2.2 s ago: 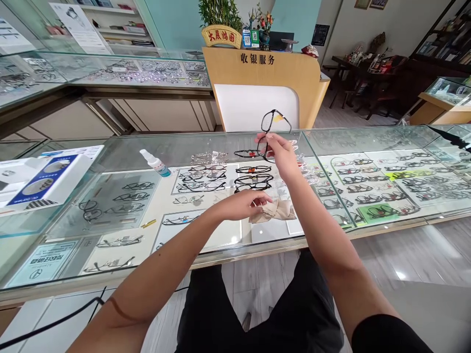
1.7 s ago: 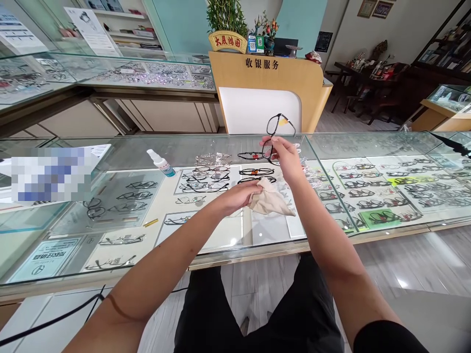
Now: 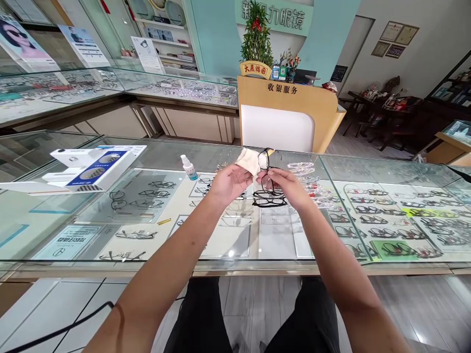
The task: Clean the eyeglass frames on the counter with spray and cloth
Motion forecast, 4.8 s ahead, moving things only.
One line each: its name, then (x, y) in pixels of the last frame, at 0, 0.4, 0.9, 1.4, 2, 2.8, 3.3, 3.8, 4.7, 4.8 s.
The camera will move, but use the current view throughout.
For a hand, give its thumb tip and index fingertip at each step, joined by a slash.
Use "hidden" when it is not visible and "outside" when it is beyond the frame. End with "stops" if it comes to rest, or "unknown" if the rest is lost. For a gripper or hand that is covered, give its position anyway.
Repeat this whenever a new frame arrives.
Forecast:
beige cleaning cloth: (249, 162) (252, 165) (261, 170) (261, 170) (260, 168) (261, 175) (261, 174) (260, 173) (257, 168) (258, 167)
black eyeglasses with yellow tag: (266, 170) (260, 174) (258, 175) (257, 177) (258, 177) (255, 180) (255, 180) (255, 179) (257, 178) (259, 177)
left hand: (245, 165)/(250, 161) (256, 167)/(250, 165) (258, 166)/(252, 176) (260, 171)/(251, 176) (261, 173)/(253, 174) (253, 162)/(253, 177) (256, 165)/(254, 176) (258, 168)/(252, 176) (255, 164)/(252, 177) (260, 170)/(253, 175)
right hand: (266, 172)/(260, 180) (260, 176)/(256, 186) (256, 180)/(255, 190) (255, 181)/(251, 191) (259, 179)/(253, 188) (253, 184)/(248, 194) (254, 182)/(249, 192) (255, 181)/(249, 191) (257, 179)/(251, 191) (258, 178)/(252, 189)

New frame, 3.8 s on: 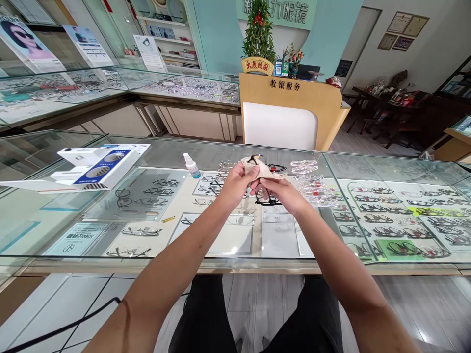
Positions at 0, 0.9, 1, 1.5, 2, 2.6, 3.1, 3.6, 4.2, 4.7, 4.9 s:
beige cleaning cloth: (263, 171) (260, 166) (261, 164) (260, 167) (263, 171) (263, 170) (252, 169) (265, 190) (265, 189) (266, 187) (264, 190)
black eyeglasses with yellow tag: (258, 177) (260, 176) (262, 175) (260, 176) (259, 177) (260, 176) (270, 167) (273, 162) (270, 165) (272, 163) (270, 166)
left hand: (261, 166)/(255, 175) (258, 162)/(255, 175) (263, 168)/(256, 173) (255, 159)/(254, 176) (261, 164)/(256, 174) (262, 166)/(257, 174) (247, 152)/(255, 162) (264, 169)/(264, 180) (273, 178)/(270, 178) (272, 177)/(268, 181) (268, 173)/(267, 180)
right hand: (258, 179)/(252, 189) (260, 177)/(254, 190) (261, 176)/(255, 188) (259, 178)/(254, 190) (257, 180)/(252, 190) (259, 178)/(253, 188) (271, 168)/(262, 177) (274, 165)/(264, 170) (269, 166)/(259, 173) (270, 166)/(260, 169) (267, 168)/(260, 177)

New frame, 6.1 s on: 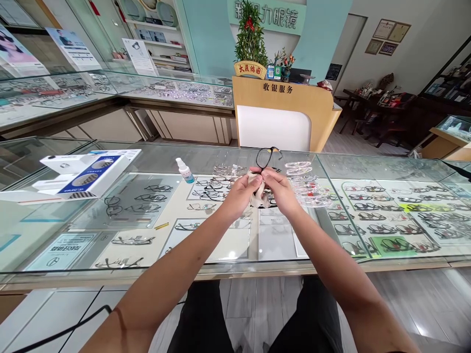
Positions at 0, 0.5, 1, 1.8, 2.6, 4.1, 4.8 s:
beige cleaning cloth: (258, 191) (260, 189) (260, 193) (258, 188) (275, 219) (284, 246) (284, 246)
black eyeglasses with yellow tag: (263, 169) (265, 166) (263, 168) (282, 159) (285, 160) (280, 192) (252, 144)
left hand: (263, 177)/(260, 184) (265, 180)/(262, 183) (260, 174)/(261, 182) (252, 165)/(257, 173) (278, 219)/(281, 209) (274, 199)/(265, 174) (246, 146)/(233, 140)
right hand: (261, 172)/(256, 182) (264, 168)/(255, 175) (263, 171)/(260, 185) (283, 160)/(276, 166) (288, 159)/(278, 169) (281, 178)/(275, 201) (268, 151)/(276, 149)

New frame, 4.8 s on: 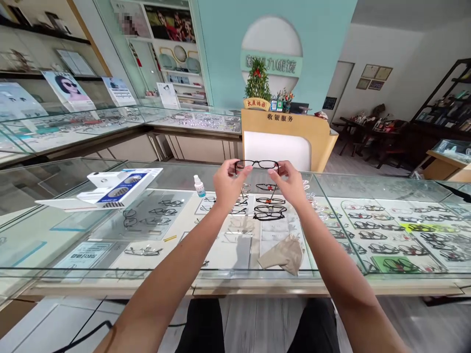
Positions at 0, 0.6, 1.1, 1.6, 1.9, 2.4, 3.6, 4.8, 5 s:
black eyeglasses with yellow tag: (256, 165) (267, 130) (269, 127) (265, 125) (267, 124) (269, 124) stops
left hand: (251, 166)/(241, 162) (261, 137)/(245, 120) (261, 137)/(244, 122) (259, 131)/(244, 122) (261, 136)/(242, 117) (263, 135)/(243, 121) (258, 138)/(246, 122) (262, 138)/(245, 122) (263, 136)/(243, 120)
right hand: (268, 170)/(275, 168) (282, 138)/(288, 127) (285, 139)/(292, 124) (283, 139)/(287, 122) (284, 138)/(289, 118) (282, 140)/(290, 119) (282, 138)/(290, 126) (286, 138)/(296, 118) (285, 138)/(295, 119)

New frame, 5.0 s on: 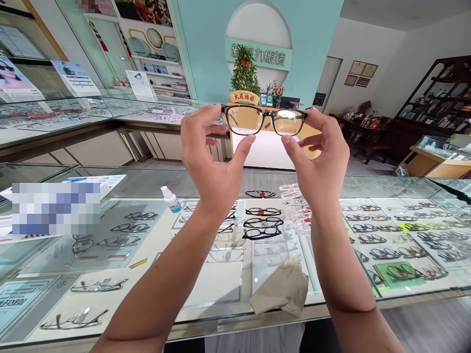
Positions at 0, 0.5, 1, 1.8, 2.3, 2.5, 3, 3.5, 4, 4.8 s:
black eyeglasses with yellow tag: (266, 120) (264, 119) (263, 119) (261, 161) (257, 189) (254, 191) (258, 196) stops
left hand: (254, 136)/(222, 110) (252, 133)/(222, 108) (255, 139)/(222, 109) (253, 175)/(227, 153) (249, 200)/(233, 185) (248, 202)/(231, 185) (254, 208)/(244, 189) (257, 210)/(247, 190) (255, 211)/(248, 190) (257, 209)/(257, 208)
right hand: (287, 139)/(301, 111) (282, 139)/(300, 117) (284, 140)/(299, 113) (295, 161)/(290, 157) (279, 191)/(275, 187) (276, 193)/(272, 188) (272, 199)/(269, 198) (265, 203)/(264, 204) (263, 205)/(262, 206) (263, 202)/(264, 200)

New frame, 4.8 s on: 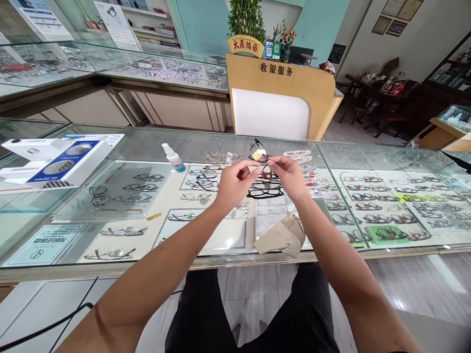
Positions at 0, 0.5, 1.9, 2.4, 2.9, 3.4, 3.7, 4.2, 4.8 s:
black eyeglasses with yellow tag: (261, 160) (255, 159) (268, 169) stops
black eyeglasses with red tag: hidden hidden (273, 159) (268, 158) (270, 152) (262, 159) (256, 162) stops
left hand: (259, 168)/(259, 168) (257, 164)/(255, 165) (270, 167)/(265, 166) (265, 159)/(263, 154) (267, 154)/(263, 152) (264, 159)/(254, 162) (259, 164)/(250, 166) (257, 163)/(251, 167) (255, 167)/(249, 172)
right hand: (266, 161)/(266, 161) (258, 167)/(256, 166) (331, 138)/(317, 162) (329, 140)/(315, 163) (329, 138)/(316, 162) (271, 157)/(273, 165) (257, 167)/(261, 171) (259, 166)/(264, 169) (287, 152)/(286, 156)

